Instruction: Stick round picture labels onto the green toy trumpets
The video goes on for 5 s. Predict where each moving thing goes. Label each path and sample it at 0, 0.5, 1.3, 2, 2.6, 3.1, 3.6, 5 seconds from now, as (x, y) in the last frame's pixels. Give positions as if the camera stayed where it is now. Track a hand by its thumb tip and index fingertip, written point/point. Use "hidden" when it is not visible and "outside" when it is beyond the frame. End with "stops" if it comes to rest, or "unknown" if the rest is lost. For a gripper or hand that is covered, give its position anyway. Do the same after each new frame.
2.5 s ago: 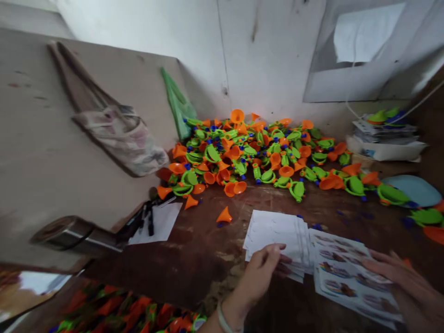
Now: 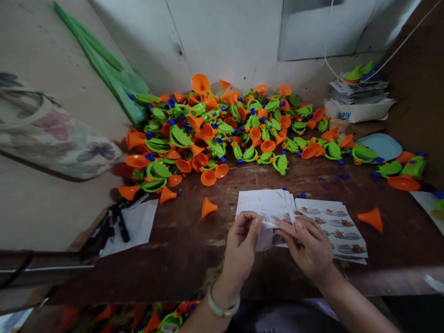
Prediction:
white sheet of picture labels: (269, 229) (275, 218) (280, 210) stops
green toy trumpet with orange bell: hidden hidden (259, 225) (253, 232) (251, 229) (246, 232) (246, 234) (234, 231)
oval picture label: hidden hidden (268, 231) (266, 226) (264, 225) (259, 227) (258, 226) hidden
oval picture label: hidden (277, 277) (308, 162) (296, 181) (297, 182) (299, 182) (306, 169) (253, 230)
left hand: (262, 217)/(262, 224) (251, 187)/(248, 182) (219, 214)/(250, 204) (263, 243)/(250, 223) (258, 238)/(249, 226) (255, 238)/(246, 232) (252, 237)/(240, 229) (259, 245)/(240, 218)
right hand: (283, 226)/(275, 223) (290, 283)/(280, 285) (294, 216)/(314, 174) (272, 218)/(304, 188) (271, 218)/(306, 190) (272, 213)/(291, 197) (276, 204)/(311, 178) (262, 218)/(268, 216)

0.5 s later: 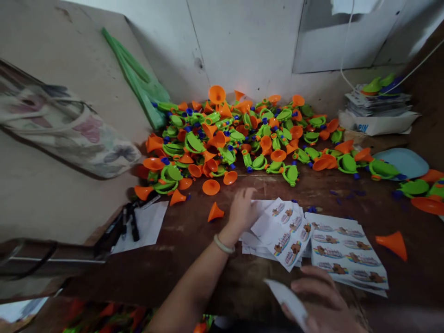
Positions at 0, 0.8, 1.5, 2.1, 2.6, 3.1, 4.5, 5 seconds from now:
white sheet of picture labels: (283, 232) (291, 227) stops
green toy trumpet with orange bell: hidden (270, 243) (264, 250) (262, 245) (258, 249) (257, 250) (251, 246) (254, 241)
oval picture label: hidden (278, 249) (275, 243) (274, 241) (268, 242) (267, 241) hidden hidden
oval picture label: (286, 301) (324, 183) (311, 199) (311, 201) (314, 201) (321, 186) (264, 245) (262, 246)
left hand: (259, 196)/(256, 191) (228, 224)/(259, 217) (271, 260)/(258, 237) (266, 254)/(257, 239) (263, 254)/(254, 246) (260, 252)/(248, 243) (267, 263)/(249, 232) (257, 253)/(247, 235)
right hand: (299, 309)/(287, 310) (307, 235)/(330, 192) (283, 234)/(318, 206) (281, 235)/(320, 208) (282, 229)/(304, 215) (286, 218)/(325, 195) (271, 233)/(277, 232) (270, 233)/(275, 234)

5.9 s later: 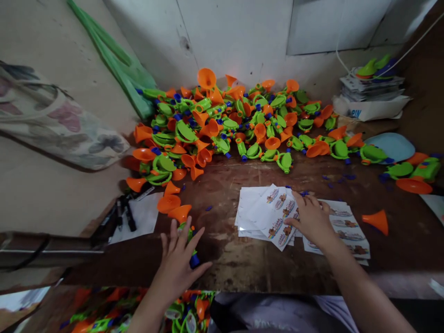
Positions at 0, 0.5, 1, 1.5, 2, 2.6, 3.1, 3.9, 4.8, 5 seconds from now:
white sheet of picture labels: (277, 216) (267, 219) (253, 220) (250, 209) (263, 199) (265, 210) (270, 202) stops
green toy trumpet with orange bell: hidden hidden hidden hidden hidden hidden (279, 132) (244, 222) (253, 225) (252, 225)
oval picture label: (208, 235) (181, 242) stops
oval picture label: hidden hidden hidden hidden (250, 284) (294, 142) (306, 88) (313, 170) (325, 174) (324, 174)
left hand: (204, 249)/(206, 227) (260, 230)/(264, 211) (258, 225)/(256, 216) (241, 211)/(238, 202) (258, 199)/(258, 199) (253, 210)/(246, 191) (243, 207)/(239, 192) (241, 219)/(236, 206) (258, 241)/(245, 226) (256, 239)/(245, 226)
right hand: (287, 215)/(290, 195) (294, 199)/(300, 189) (274, 223)/(271, 222) (280, 231)/(282, 213) (269, 292)/(257, 295) (276, 162)/(289, 140) (281, 133)/(303, 100) (276, 221)/(316, 187) (275, 224)/(324, 195) (273, 225)/(323, 196)

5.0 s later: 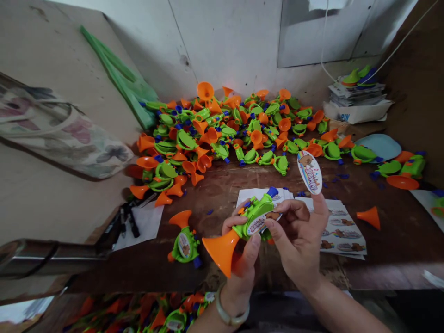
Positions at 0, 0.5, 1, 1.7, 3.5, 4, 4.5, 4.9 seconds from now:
green toy trumpet with orange bell: (250, 222) (249, 222) (249, 222) (248, 225) (266, 214) (246, 208) (246, 213) (248, 217)
oval picture label: (309, 172) (314, 170) (312, 170) (314, 163) hidden (269, 208) (250, 218) (252, 220)
left hand: (254, 234)/(244, 224) (251, 235)/(241, 228) (254, 240)/(242, 228) (251, 237)/(241, 233) (274, 231)/(256, 202) (249, 233)/(235, 198) (243, 238)/(232, 205) (247, 239)/(236, 207)
right hand: (269, 220)/(309, 190) (275, 215)/(313, 188) (269, 219)/(310, 191) (272, 210)/(307, 184) unknown

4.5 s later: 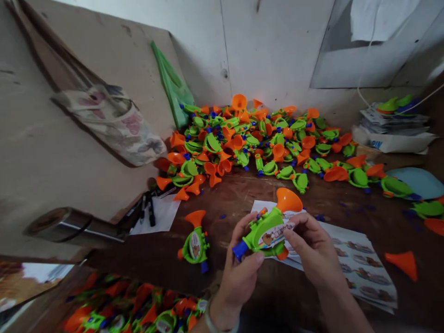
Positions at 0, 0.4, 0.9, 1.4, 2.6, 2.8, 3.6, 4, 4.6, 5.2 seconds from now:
white sheet of picture labels: (284, 236) (284, 236) (284, 236) (284, 236) (284, 236) (280, 235) (286, 244) (302, 247) (316, 251) (313, 247)
green toy trumpet with orange bell: (268, 228) (271, 233) (270, 232) (269, 234) (201, 239) stops
oval picture label: (275, 235) (276, 238) (272, 240) (271, 240) (205, 244) (197, 244) stops
oval picture label: hidden hidden hidden hidden hidden hidden hidden hidden (305, 206) (314, 233)
left hand: (265, 255)/(254, 217) (269, 257)/(259, 220) (265, 245)/(257, 223) (262, 250)/(256, 227) (217, 243)/(219, 233) (275, 233)/(281, 216) (284, 214)/(285, 191) (292, 226)/(295, 204) (288, 212)/(284, 193) (291, 219)/(291, 202)
right hand: (282, 228)/(285, 231) (283, 231)/(286, 233) (282, 229)/(283, 234) (285, 225)/(282, 232) (291, 234)/(287, 203) (293, 232)/(284, 206) (295, 223)/(298, 213) (301, 232)/(292, 231) (305, 246)/(311, 227) (308, 250)/(302, 241)

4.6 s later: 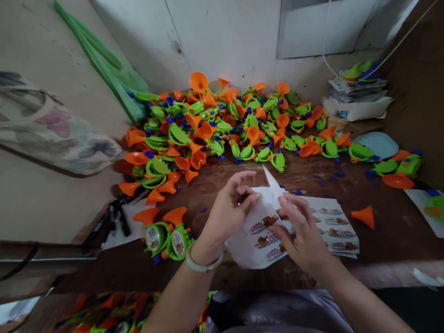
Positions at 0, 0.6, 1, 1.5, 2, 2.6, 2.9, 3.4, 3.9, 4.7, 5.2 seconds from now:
white sheet of picture labels: hidden (268, 228) (280, 209) (274, 203) (260, 203) stops
green toy trumpet with orange bell: hidden hidden hidden hidden (213, 143) (255, 228) (247, 217) (253, 222) (254, 221) (253, 224) (271, 202)
oval picture label: hidden hidden hidden hidden hidden (286, 218) (267, 232) (263, 224) (263, 223) (262, 227) (270, 210)
oval picture label: (273, 185) (285, 210) (285, 203) (292, 234) (291, 210) (289, 169) (284, 173) (284, 172) (286, 173) (294, 180) (314, 161)
left hand: (259, 195)/(255, 175) (266, 200)/(266, 183) (277, 201)/(276, 186) (268, 186)/(269, 176) (217, 140)/(210, 140) (252, 247)/(253, 208) (248, 224)/(237, 193) (267, 242)/(250, 196) (260, 231)/(251, 199) (260, 234)/(250, 209) (266, 226)/(261, 204)
right hand: (277, 224)/(276, 206) (283, 225)/(272, 220) (285, 221)/(278, 212) (294, 240)/(282, 238) unknown

